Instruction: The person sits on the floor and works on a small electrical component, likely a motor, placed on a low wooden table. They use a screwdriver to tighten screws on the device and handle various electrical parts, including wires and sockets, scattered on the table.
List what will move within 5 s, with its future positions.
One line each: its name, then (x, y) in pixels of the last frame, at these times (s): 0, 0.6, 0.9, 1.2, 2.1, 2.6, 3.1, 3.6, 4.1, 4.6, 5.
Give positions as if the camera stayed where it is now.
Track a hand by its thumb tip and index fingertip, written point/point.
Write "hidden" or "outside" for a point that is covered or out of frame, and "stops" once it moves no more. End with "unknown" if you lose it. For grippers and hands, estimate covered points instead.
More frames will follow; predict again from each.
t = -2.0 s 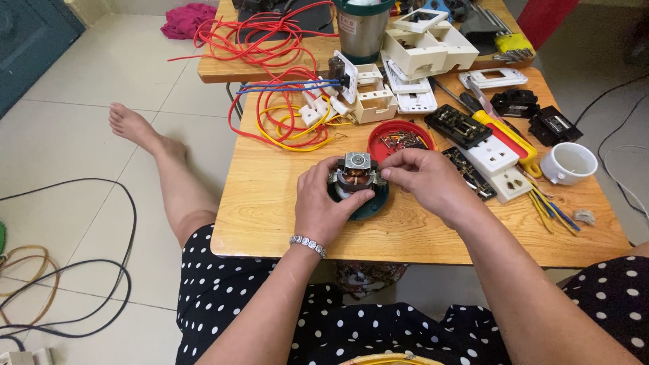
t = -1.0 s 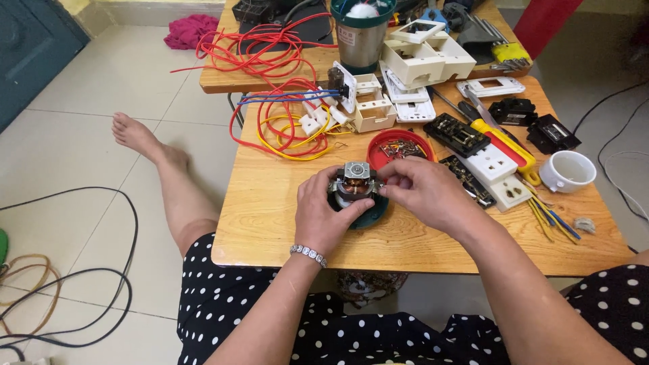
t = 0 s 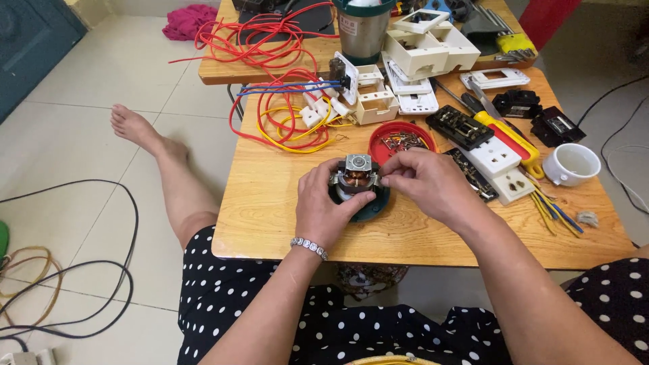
electric motor with teal base: (357, 184) (357, 183) (356, 184) (357, 183) (357, 183) (356, 183) (357, 183) (359, 182) (360, 182) (344, 171) (340, 170)
thin orange screwdriver: (434, 145) (434, 145) (434, 145) (434, 145) (434, 145) (434, 145) (434, 145) (434, 145) (438, 150) (431, 146) (406, 181)
left hand: (376, 198)/(344, 162) (375, 198)/(343, 162) (375, 198)/(343, 163) (375, 199)/(343, 162) (376, 199)/(342, 163) (376, 198)/(342, 162) (375, 197)/(343, 162) (376, 198)/(344, 164) (377, 199)/(345, 158) (360, 188)/(334, 153) (370, 196)/(339, 157)
right hand: (388, 186)/(384, 178) (385, 184)/(384, 177) (388, 183)/(383, 177) (384, 186)/(383, 176) (382, 184)/(383, 177) (386, 184)/(383, 177) (382, 183)/(381, 172) (384, 178)/(387, 173) (434, 173)/(446, 152) (428, 171)/(433, 166) (402, 175)/(397, 190)

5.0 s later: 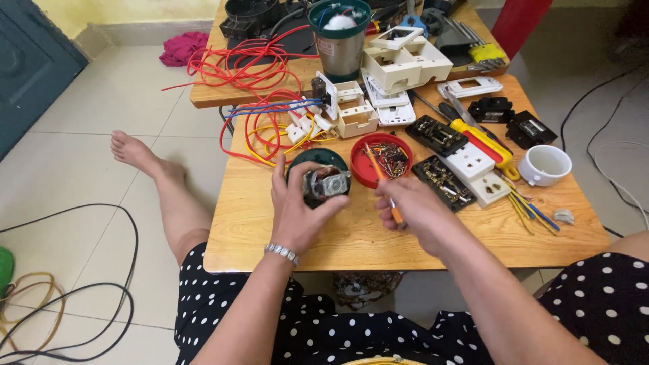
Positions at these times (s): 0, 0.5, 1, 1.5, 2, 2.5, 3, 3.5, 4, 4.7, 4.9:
electric motor with teal base: (322, 179) (329, 181) (333, 181) (342, 182) (327, 180) (332, 161) stops
thin orange screwdriver: (384, 187) (392, 207) (386, 202) (385, 197) (375, 191) (384, 179) stops
left hand: (351, 202)/(321, 167) (355, 209)/(299, 143) (350, 199)/(313, 157) (362, 221)/(311, 151) (361, 202)/(302, 144) (362, 182)/(308, 129) (362, 183)/(311, 129) stops
right hand: (382, 181)/(380, 196) (391, 204)/(387, 217) (386, 200)/(380, 201) (386, 190)/(376, 193) (373, 187)/(363, 189) (386, 190)/(381, 178) (388, 187)/(377, 179) (386, 188)/(376, 181) stops

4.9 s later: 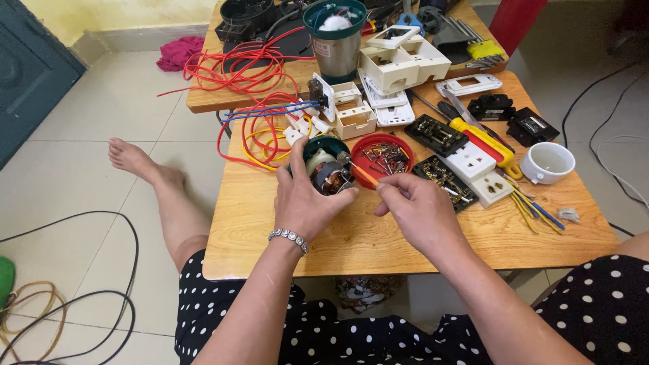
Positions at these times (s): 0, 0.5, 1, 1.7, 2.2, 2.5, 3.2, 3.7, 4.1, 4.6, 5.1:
thin orange screwdriver: (376, 184) (377, 183) (378, 186) (377, 189) (389, 205) (384, 194) (381, 196) (385, 205) (378, 192) (378, 196) (382, 202)
left hand: (357, 193)/(305, 135) (356, 194)/(305, 137) (359, 195)/(306, 134) (357, 202)/(311, 138) (359, 204)/(315, 140) (357, 206)/(314, 140) stops
right hand: (383, 193)/(372, 190) (384, 194)/(373, 193) (376, 197)/(375, 180) (383, 192)/(375, 194) (384, 191)/(378, 198) (380, 203)/(381, 188) (380, 210)/(380, 189) (380, 189)/(375, 193) (383, 203)/(378, 191) (378, 205)/(371, 191) (382, 193)/(372, 191)

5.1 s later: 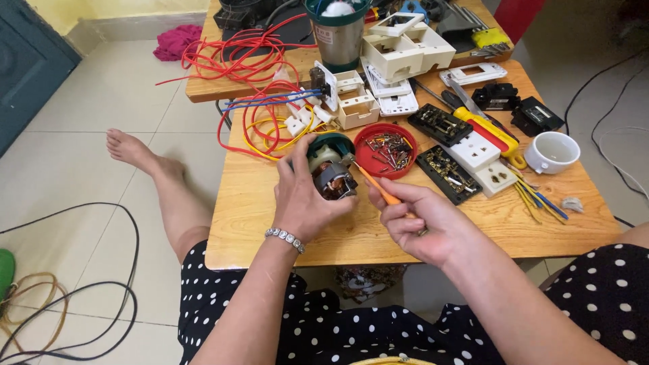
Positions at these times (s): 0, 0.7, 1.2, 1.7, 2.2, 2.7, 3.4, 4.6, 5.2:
thin orange screwdriver: (384, 194) (376, 182) (376, 181) (381, 192) (379, 192) (377, 185) (381, 191) (373, 188) (372, 190)
right hand: (384, 184)/(374, 182) (384, 197)/(377, 179) (383, 191)/(372, 181) (385, 183)/(380, 183) (386, 192)/(383, 191) (379, 196)/(370, 180) (385, 185)/(377, 181) (380, 193)/(367, 186) (362, 203)/(372, 181)

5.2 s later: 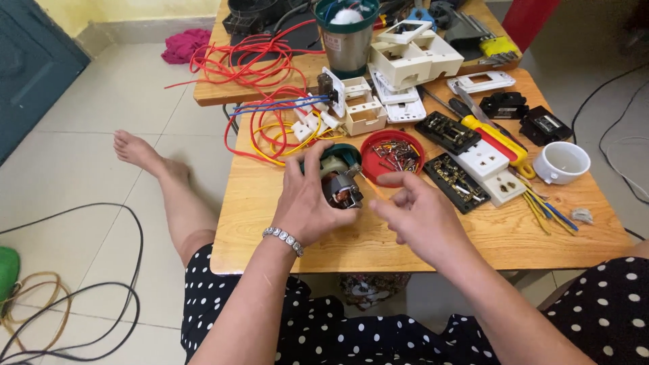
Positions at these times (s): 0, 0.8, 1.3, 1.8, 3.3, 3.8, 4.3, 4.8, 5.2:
thin orange screwdriver: (381, 195) (383, 195) (393, 211) (392, 222) (400, 188) (392, 192) (390, 194) stops
left hand: (356, 211)/(330, 137) (356, 210)/(333, 137) (358, 207)/(327, 137) (383, 193)/(314, 148) (382, 209)/(328, 137) (365, 197)/(312, 134) (370, 201)/(320, 137) stops
right hand: (371, 208)/(382, 186) (386, 199)/(381, 188) (385, 184)/(374, 190) (391, 182)/(375, 209) (387, 203)/(387, 180) (394, 208)/(395, 188) (395, 206)/(390, 197) stops

